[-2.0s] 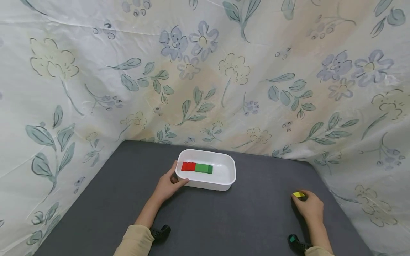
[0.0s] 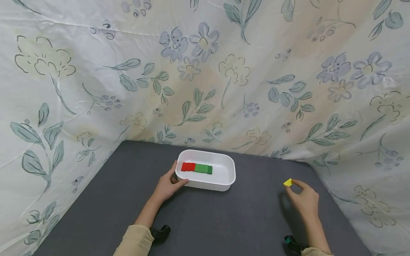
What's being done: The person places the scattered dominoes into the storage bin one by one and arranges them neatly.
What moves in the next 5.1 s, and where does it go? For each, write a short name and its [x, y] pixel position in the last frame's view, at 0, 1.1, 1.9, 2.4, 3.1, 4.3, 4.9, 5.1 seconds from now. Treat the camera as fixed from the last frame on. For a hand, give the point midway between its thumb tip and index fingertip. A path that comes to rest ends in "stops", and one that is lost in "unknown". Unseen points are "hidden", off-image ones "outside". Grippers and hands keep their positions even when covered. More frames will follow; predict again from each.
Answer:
yellow domino: [288, 183] [267, 176] [254, 170] [249, 171] [241, 168] [222, 165] [217, 164] [214, 165]
right hand: [292, 185] [271, 177] [257, 172] [252, 171] [244, 169] [224, 167] [218, 166] [216, 167]

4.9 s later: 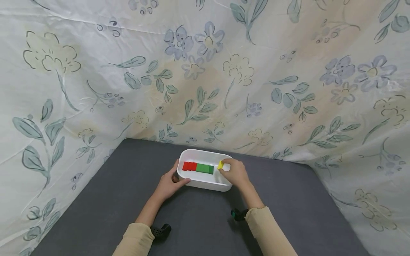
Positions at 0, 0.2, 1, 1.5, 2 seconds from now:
yellow domino: [220, 166] [218, 167] [215, 171] stops

